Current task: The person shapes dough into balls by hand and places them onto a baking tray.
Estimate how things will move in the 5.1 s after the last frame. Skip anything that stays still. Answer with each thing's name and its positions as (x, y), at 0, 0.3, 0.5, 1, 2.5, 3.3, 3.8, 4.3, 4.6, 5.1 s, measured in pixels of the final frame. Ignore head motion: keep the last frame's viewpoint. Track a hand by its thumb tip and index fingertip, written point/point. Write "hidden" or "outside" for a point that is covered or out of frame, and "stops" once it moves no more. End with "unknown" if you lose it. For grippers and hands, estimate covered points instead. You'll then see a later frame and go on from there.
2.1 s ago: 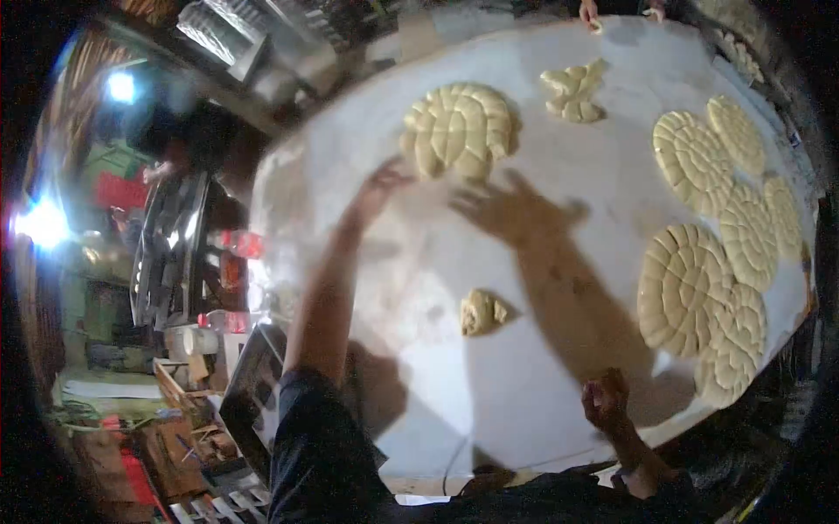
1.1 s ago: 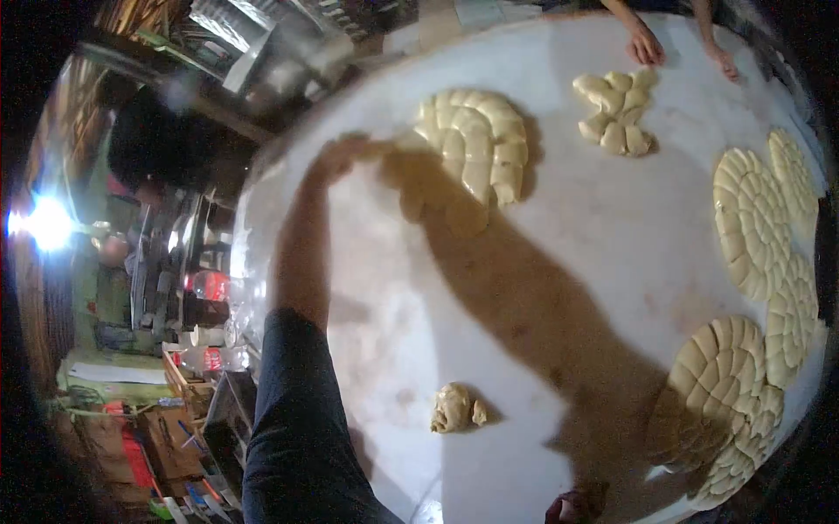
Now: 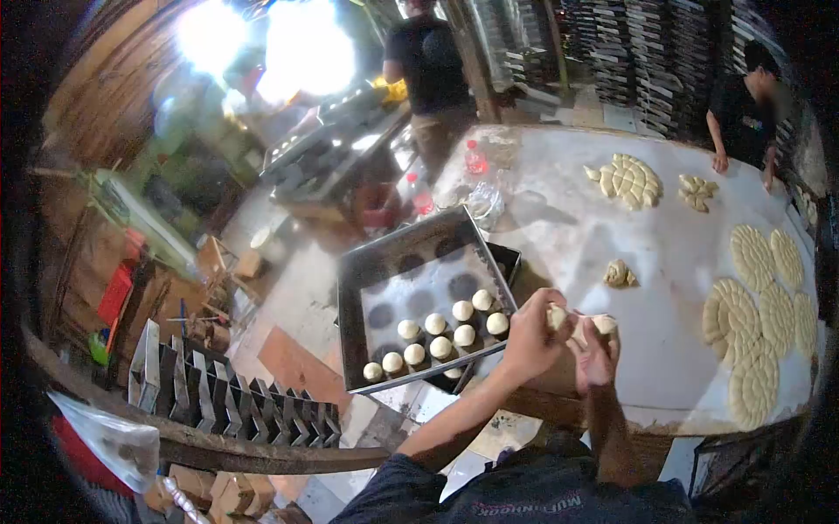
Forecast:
pale dough ball: (556, 318) (543, 330) hidden hidden hidden hidden hidden hidden hidden hidden
pale dough ball: (602, 325) (676, 341) (665, 378) hidden (416, 342) hidden hidden hidden hidden hidden
pale dough ball: hidden hidden hidden hidden hidden hidden (581, 174) (625, 282) hidden hidden
left hand: (569, 313)/(560, 295) (559, 324)/(548, 317) (588, 355)/(582, 347) (599, 377)/(596, 363) (369, 351)/(372, 334) (602, 207)/(603, 190) (583, 178)/(585, 169) (638, 262)/(643, 260) (612, 188)/(611, 185) (607, 174)/(607, 176)
right hand: (598, 319)/(590, 307) (675, 335)/(677, 331) (675, 367)/(674, 365) (645, 383)/(649, 376) (387, 332)/(383, 315) (656, 352)/(657, 353) (665, 343)/(669, 338) (652, 286)/(658, 274) (673, 320)/(675, 309) (663, 342)/(668, 332)

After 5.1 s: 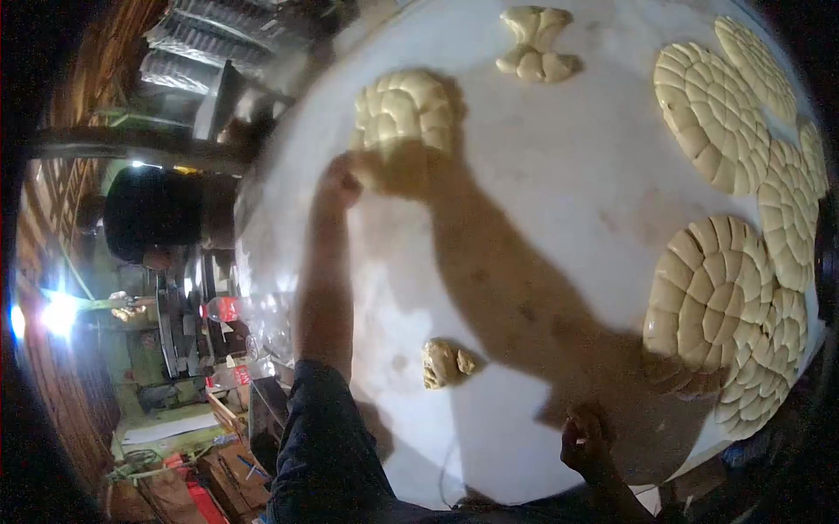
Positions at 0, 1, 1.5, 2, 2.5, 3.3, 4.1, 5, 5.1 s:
pale dough ball: (363, 170) (356, 466) outside hidden hidden hidden hidden hidden hidden
pale dough ball: hidden hidden outside (607, 461) (594, 427) (553, 452) hidden hidden hidden
left hand: (355, 152)/(361, 150) (364, 486)/(348, 465) outside (433, 454)/(423, 449) (443, 448)/(432, 439) (459, 482)/(455, 465) (303, 460)/(283, 441) (370, 148)/(370, 155) (359, 144)/(365, 149)
right hand: (570, 421)/(570, 413) (490, 478)/(487, 441) outside (593, 467)/(605, 461) (577, 449)/(580, 445) (545, 447)/(545, 446) (328, 465)/(318, 457) (600, 428)/(597, 422) (594, 428)/(593, 420)

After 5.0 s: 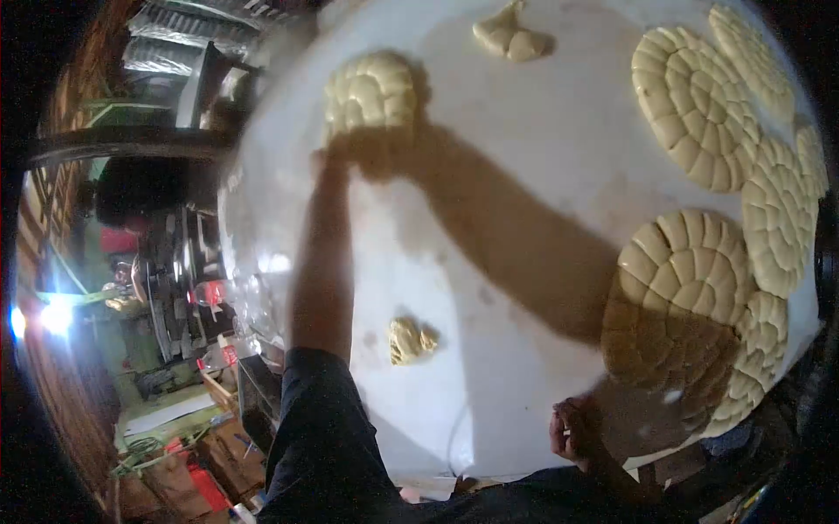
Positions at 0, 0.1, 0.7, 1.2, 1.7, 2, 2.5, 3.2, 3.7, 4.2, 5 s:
pale dough ball: hidden hidden hidden (512, 445) (528, 415) (553, 426) (560, 406) (445, 451) (323, 427) hidden hidden
pale dough ball: hidden (336, 153) (350, 237) (373, 437) hidden hidden hidden (305, 492) hidden hidden hidden
left hand: (342, 132)/(342, 137) (330, 129)/(337, 133) (343, 229)/(334, 233) (376, 432)/(379, 425) (412, 438)/(399, 431) (452, 445)/(448, 434) (414, 443)/(407, 439) (316, 494)/(298, 483) (291, 454)/(276, 440) (351, 236)/(349, 210) (336, 149)/(348, 145)
right hand: (561, 413)/(556, 407) (554, 412)/(552, 405) (541, 397)/(544, 393) (507, 450)/(511, 446) (515, 425)/(519, 424) (533, 445)/(532, 439) (537, 421)/(540, 415) (421, 452)/(427, 445) (286, 459)/(279, 452) (545, 429)/(550, 430) (565, 405)/(568, 408)

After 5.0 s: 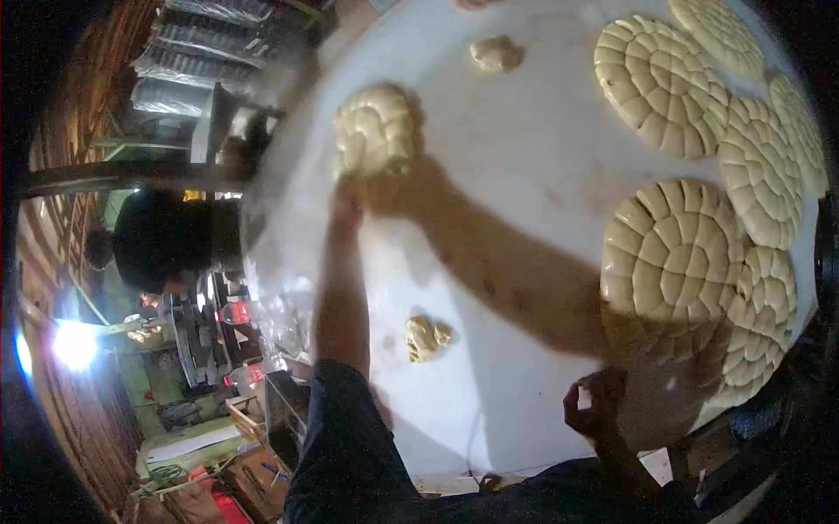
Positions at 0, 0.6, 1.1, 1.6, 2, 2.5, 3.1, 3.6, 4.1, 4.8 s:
oblong dough scrap: (354, 187) (402, 419) (532, 351) (544, 341) stops
pale dough ball: hidden hidden hidden (377, 174) (379, 194) (386, 471) (398, 477) hidden hidden hidden
pale dough ball: hidden hidden hidden hidden hidden hidden (528, 478) (495, 446) (494, 442) (493, 437)
left hand: (347, 173)/(357, 169) (390, 431)/(406, 405) (366, 224)/(366, 207) (376, 149)/(381, 142) (368, 184)/(379, 179) (385, 474)/(378, 457) (401, 478)/(389, 471) (453, 426)/(436, 418) (440, 408)/(435, 401) (433, 443)/(418, 433)
right hand: (577, 385)/(580, 387) (501, 420)/(506, 391) (537, 377)/(541, 347) (549, 372)/(554, 347) (549, 366)/(564, 340) (488, 457)/(476, 441) (528, 489)/(546, 470) (498, 450)/(500, 439) (492, 442)/(495, 438) (478, 436)/(484, 430)

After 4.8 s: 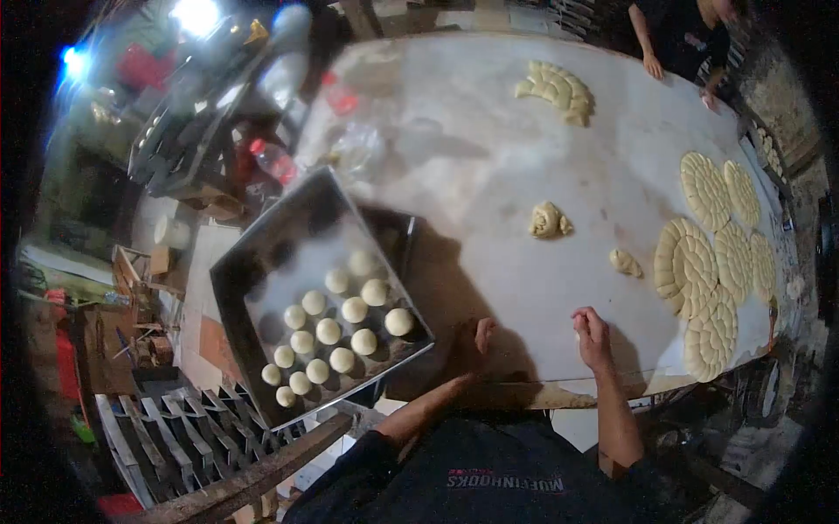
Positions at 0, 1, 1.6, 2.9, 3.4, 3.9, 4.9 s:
pale dough ball: (578, 322) (542, 214) hidden (329, 310) hidden hidden (275, 332)
pale dough ball: hidden hidden hidden hidden hidden (540, 92) (495, 191)
left hand: (496, 329)/(496, 307) (504, 324)/(494, 313) (517, 308)/(516, 299) (265, 345)/(257, 325) (533, 132)/(538, 122) (553, 85)/(544, 80) (492, 174)/(466, 175)
right hand: (567, 318)/(565, 319) (548, 232)/(550, 228) (567, 326)/(571, 323) (306, 316)/(293, 303) (596, 308)/(597, 307) (623, 319)/(628, 318) (621, 294)/(624, 293)

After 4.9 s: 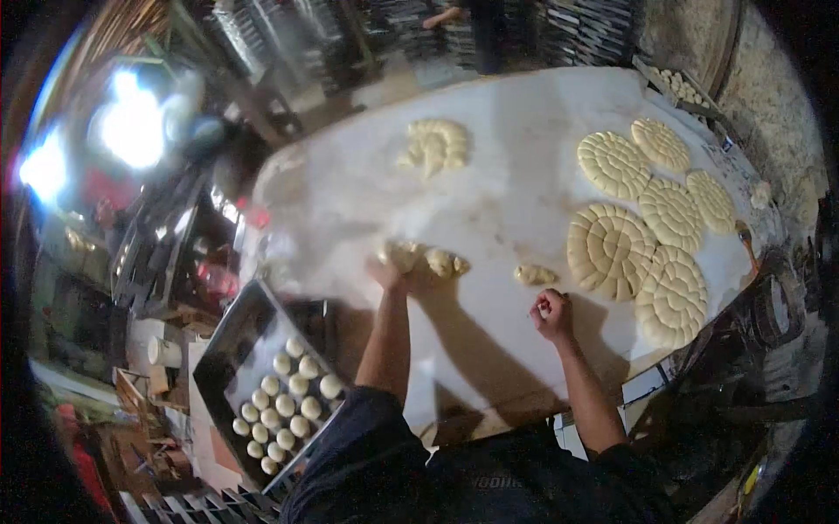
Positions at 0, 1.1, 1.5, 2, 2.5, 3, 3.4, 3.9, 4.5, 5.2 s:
pale dough ball: (399, 255) hidden hidden hidden hidden hidden (335, 431) (418, 382) hidden hidden
pale dough ball: hidden (529, 355) hidden hidden hidden hidden hidden hidden (526, 310) (530, 355)
left hand: (388, 242)/(372, 250) (416, 387)/(406, 377) (464, 345)/(457, 337) (439, 339)/(434, 329) (426, 327)/(420, 318) (343, 383)/(336, 357) (330, 433)/(331, 424) (432, 373)/(432, 367) (510, 318)/(511, 316) (447, 381)/(444, 361)
right hand: (535, 305)/(539, 303) (534, 337)/(539, 333) (490, 370)/(491, 361) (481, 345)/(484, 336) (458, 327)/(459, 325) (365, 373)/(368, 372) (355, 328)/(363, 326) (451, 276)/(451, 264) (516, 305)/(523, 300) (525, 347)/(527, 339)

